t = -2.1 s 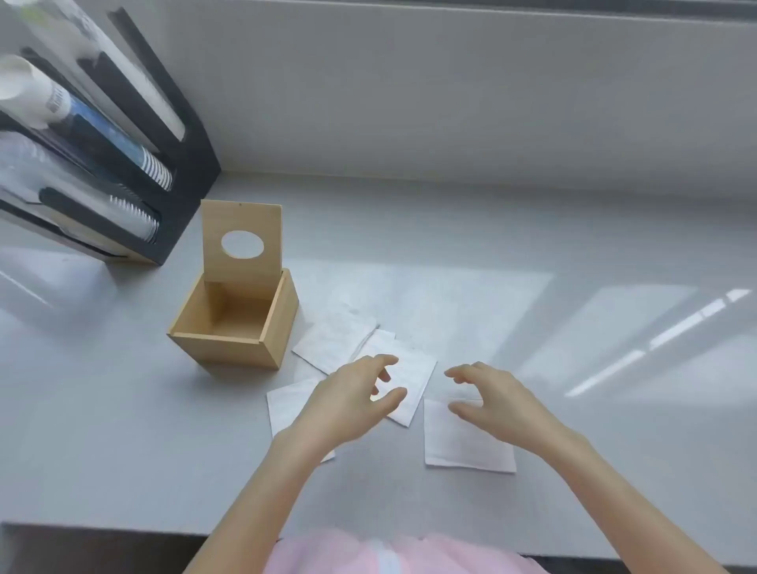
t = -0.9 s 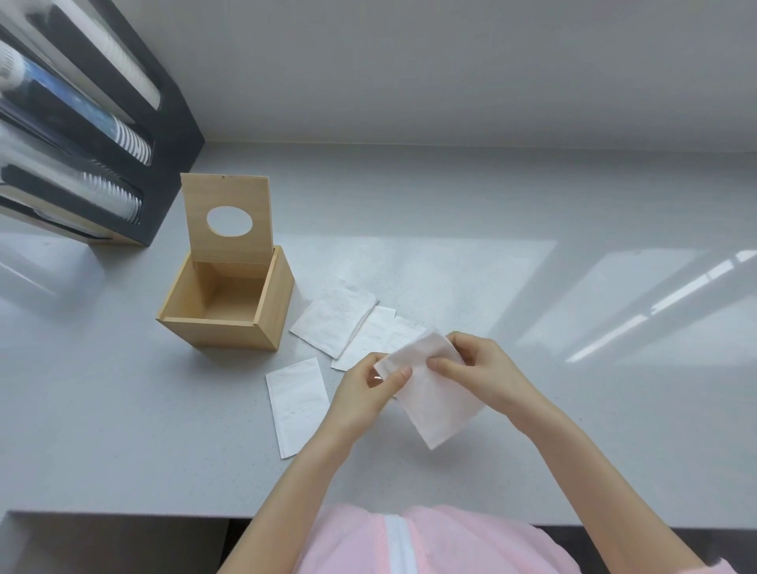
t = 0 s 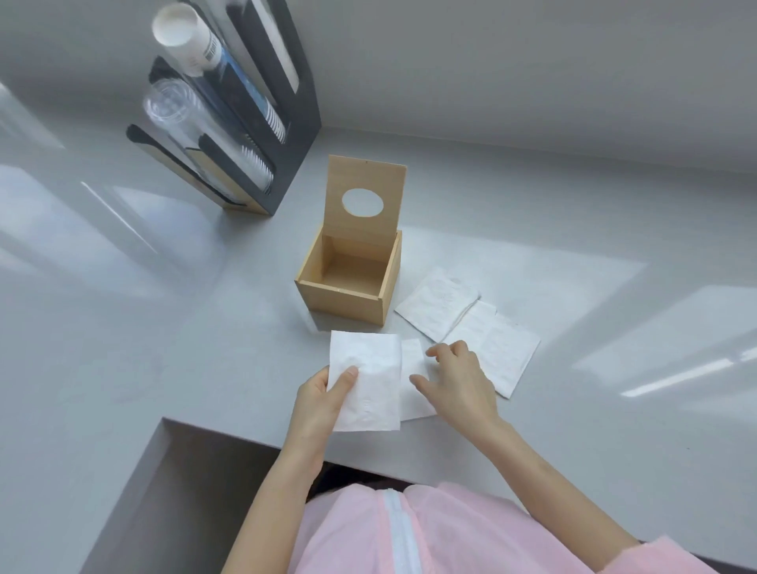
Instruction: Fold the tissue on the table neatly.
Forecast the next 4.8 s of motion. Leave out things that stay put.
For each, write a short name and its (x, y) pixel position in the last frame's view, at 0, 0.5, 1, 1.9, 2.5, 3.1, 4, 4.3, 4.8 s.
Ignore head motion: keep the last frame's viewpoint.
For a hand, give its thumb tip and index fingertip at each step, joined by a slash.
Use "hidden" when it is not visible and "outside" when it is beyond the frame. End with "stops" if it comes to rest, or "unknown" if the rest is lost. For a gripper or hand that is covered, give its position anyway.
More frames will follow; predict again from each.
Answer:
white folded tissue: (365, 381) (336, 388) (344, 375) hidden hidden hidden hidden hidden hidden
white folded tissue: (412, 379) (395, 384) (415, 330) (387, 363) (394, 349) (395, 347) hidden hidden hidden
white folded tissue: (438, 303) (438, 303) (438, 303) (438, 303) (438, 303) (448, 281) (404, 365) stops
left hand: (355, 363)/(366, 365) (328, 373)/(338, 372) (336, 362)/(348, 355) (383, 355)/(394, 349) (386, 341)/(396, 337) (380, 339)/(396, 335) (379, 338)/(407, 343) (391, 356)/(406, 349) (392, 354)/(407, 346)
right hand: (414, 370)/(429, 349) (417, 380)/(417, 381) (427, 333)/(421, 325) (398, 367)/(395, 367) (461, 294)/(484, 282) (473, 274)/(472, 268) (420, 339)/(436, 321) (427, 333)/(430, 326) (492, 353)/(522, 324)

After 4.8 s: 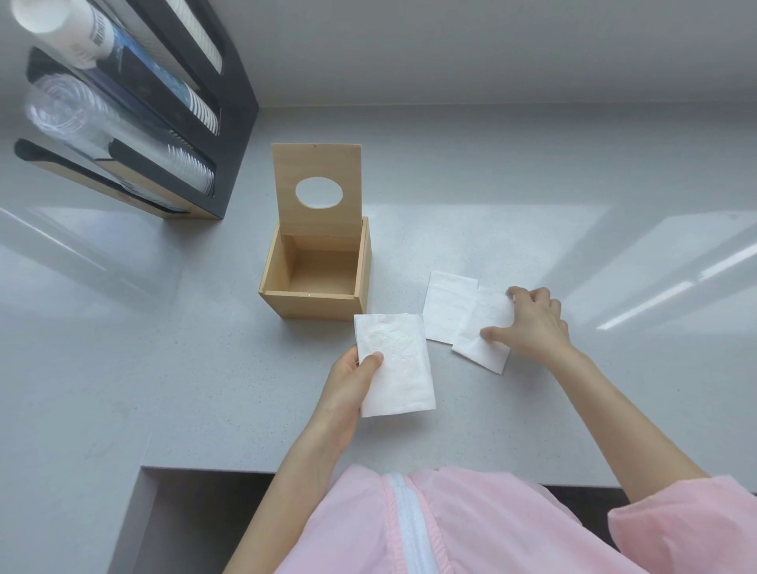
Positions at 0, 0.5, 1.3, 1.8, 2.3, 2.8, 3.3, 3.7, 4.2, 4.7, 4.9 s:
white folded tissue: (396, 365) (396, 372) (360, 346) hidden hidden hidden hidden hidden hidden hidden hidden
white folded tissue: (486, 329) (477, 333) (381, 374) (384, 379) (383, 377) (385, 373) (378, 376) hidden hidden hidden hidden
white folded tissue: (448, 307) (448, 307) (448, 307) (448, 307) (448, 307) (448, 307) (439, 300) (383, 373) (382, 376) (332, 348) (303, 328)
left hand: (380, 354)/(395, 342) (381, 361)/(396, 347) (383, 360)/(400, 351) (367, 346)/(398, 345) (380, 361)/(389, 349) (381, 359)/(390, 351) (377, 358)/(388, 349) (376, 349)/(395, 346) (377, 360)/(390, 352) (341, 335)/(354, 322) (324, 319)/(334, 301)
right hand: (482, 330)/(507, 294) (481, 327)/(488, 318) (407, 355)/(397, 335) (397, 354)/(399, 345) (405, 325)/(408, 323) (457, 308)/(473, 291) (463, 281)/(454, 279) (400, 353)/(395, 353) (403, 354)/(403, 362) (376, 345)/(385, 331) (355, 354)/(352, 346)

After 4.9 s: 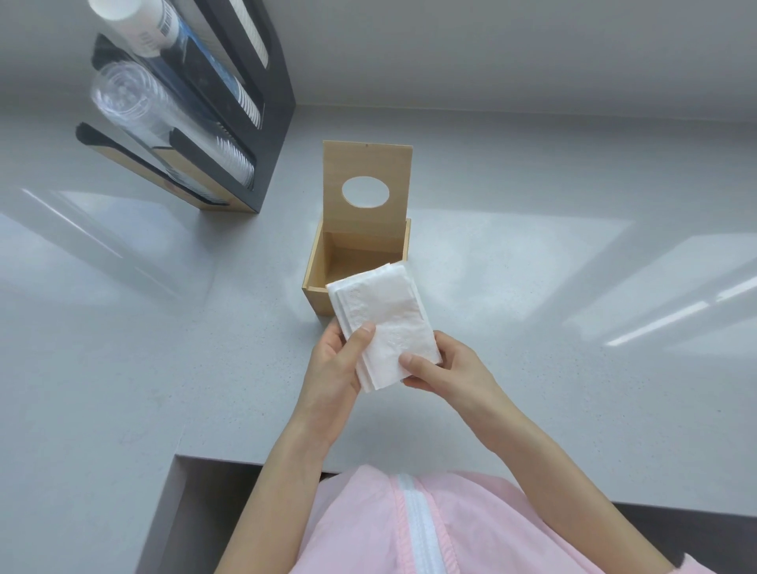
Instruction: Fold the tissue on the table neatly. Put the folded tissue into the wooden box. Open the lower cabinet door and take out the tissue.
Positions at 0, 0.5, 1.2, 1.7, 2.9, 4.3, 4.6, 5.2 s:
white folded tissue: (384, 325) (347, 305) (348, 250) (354, 269) (357, 275) hidden hidden hidden
left hand: (373, 318)/(383, 301) (321, 281)/(319, 277) (327, 241)/(320, 240) (340, 255)/(344, 248) (353, 273)/(347, 278) outside/(334, 537) outside/(342, 532) (405, 533)/(382, 477)
right hand: (400, 355)/(395, 347) (397, 308)/(396, 300) (396, 231)/(401, 231) (390, 257)/(377, 254) (386, 270)/(378, 274) outside/(441, 515) outside/(424, 516) (453, 538)/(449, 475)

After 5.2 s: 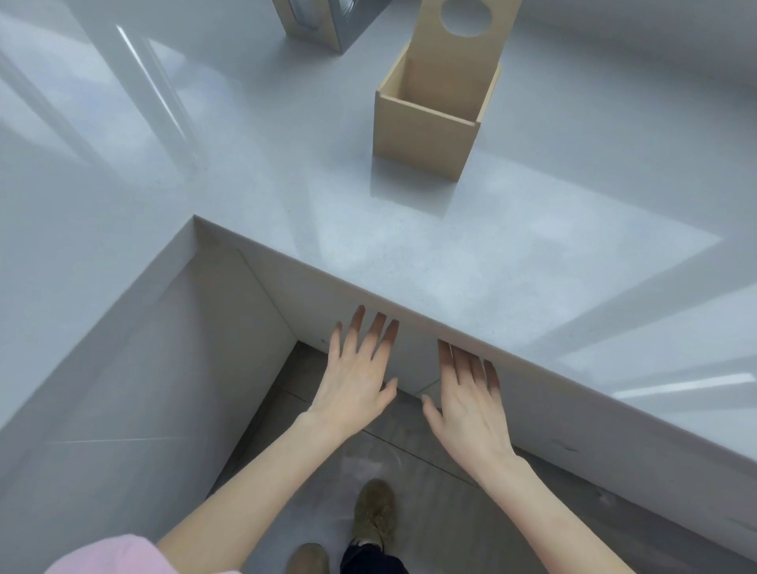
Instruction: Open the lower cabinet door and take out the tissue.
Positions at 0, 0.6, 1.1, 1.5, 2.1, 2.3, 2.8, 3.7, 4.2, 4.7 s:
stack of white tissues: hidden hidden hidden (354, 307) (354, 307) (354, 307) (354, 307) (354, 307) (354, 307) (364, 293)
white cabinet door: (328, 310) (328, 310) (337, 357) (298, 379) (239, 389) (229, 385) (230, 383) (175, 371) stops
left hand: (386, 392)/(380, 335) (386, 373)/(380, 331) (351, 379)/(366, 345) (308, 419)/(321, 393) (204, 472)/(213, 443) (170, 476)/(188, 444) (188, 467)/(203, 427) (336, 351)/(322, 307) (348, 322)/(337, 289) (359, 285)/(353, 277)
right hand: (431, 416)/(448, 356) (456, 384)/(462, 351) (429, 416)/(423, 388) (370, 480)/(363, 455) (183, 562)/(212, 496) (134, 567)/(178, 488) (193, 546)/(224, 469) (349, 370)/(363, 322) (371, 329)/(386, 302) (386, 287)/(384, 293)

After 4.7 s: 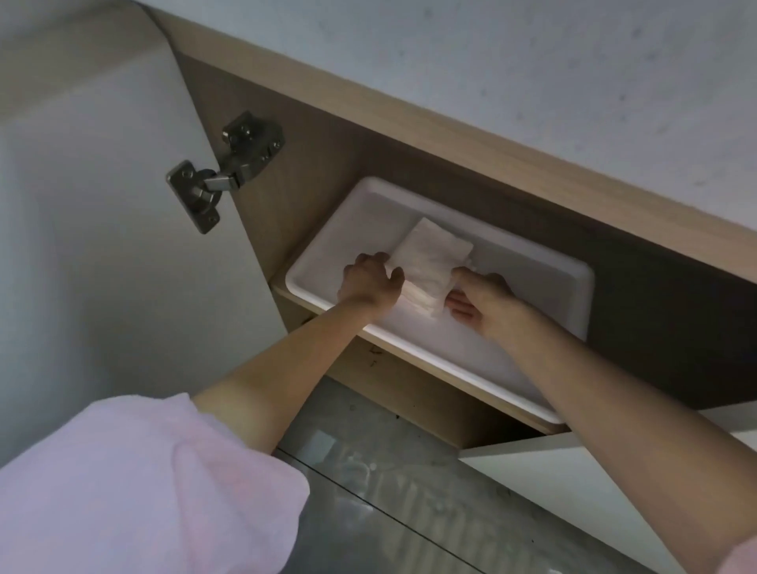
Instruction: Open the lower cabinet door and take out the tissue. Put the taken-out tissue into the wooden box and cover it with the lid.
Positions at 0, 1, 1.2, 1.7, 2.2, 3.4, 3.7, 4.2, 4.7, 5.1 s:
stack of white tissues: (426, 265) (392, 419) (284, 561) hidden hidden hidden hidden hidden outside outside
left hand: (402, 265)/(387, 256) (342, 339)/(392, 353) (332, 437)/(373, 427) (192, 360)/(318, 337) unknown
right hand: (446, 272)/(439, 283) (395, 417)/(385, 381) (353, 503)/(342, 438) unknown

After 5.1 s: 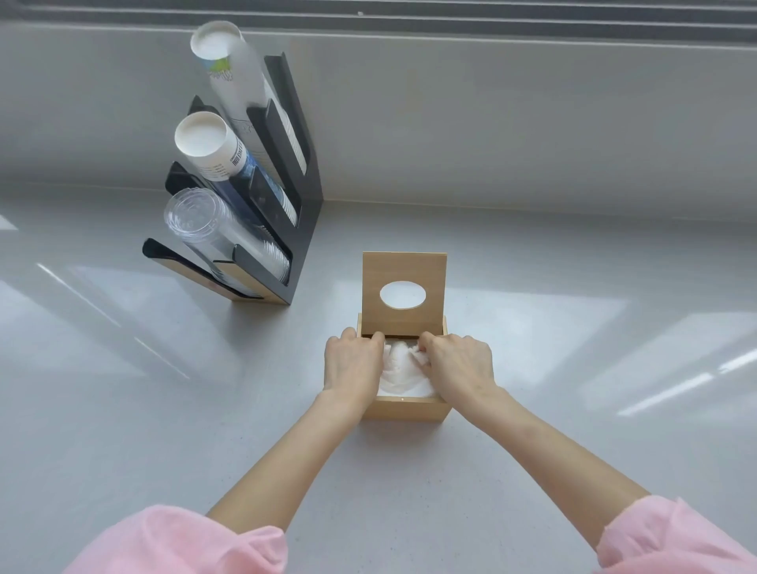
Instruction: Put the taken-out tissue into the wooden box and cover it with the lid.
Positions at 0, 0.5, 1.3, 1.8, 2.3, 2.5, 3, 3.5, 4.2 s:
wooden box lid with oval hole: (402, 295) (402, 295) (402, 295) (402, 295) (406, 293) (405, 291) (406, 329) (403, 348) (405, 349)
left hand: (363, 350)/(372, 344) (373, 370)/(375, 356) (395, 363)/(397, 348) (396, 282)/(396, 232) (397, 267)/(391, 246) (396, 269)/(387, 252) (386, 345)/(388, 334) (383, 383)/(390, 367) (379, 387)/(390, 368)
right hand: (432, 347)/(428, 345) (438, 338)/(434, 338) (416, 362)/(405, 354) (427, 284)/(440, 233) (439, 267)/(427, 247) (437, 270)/(425, 256) (442, 346)/(424, 334) (436, 383)/(421, 370) (437, 389)/(421, 371)

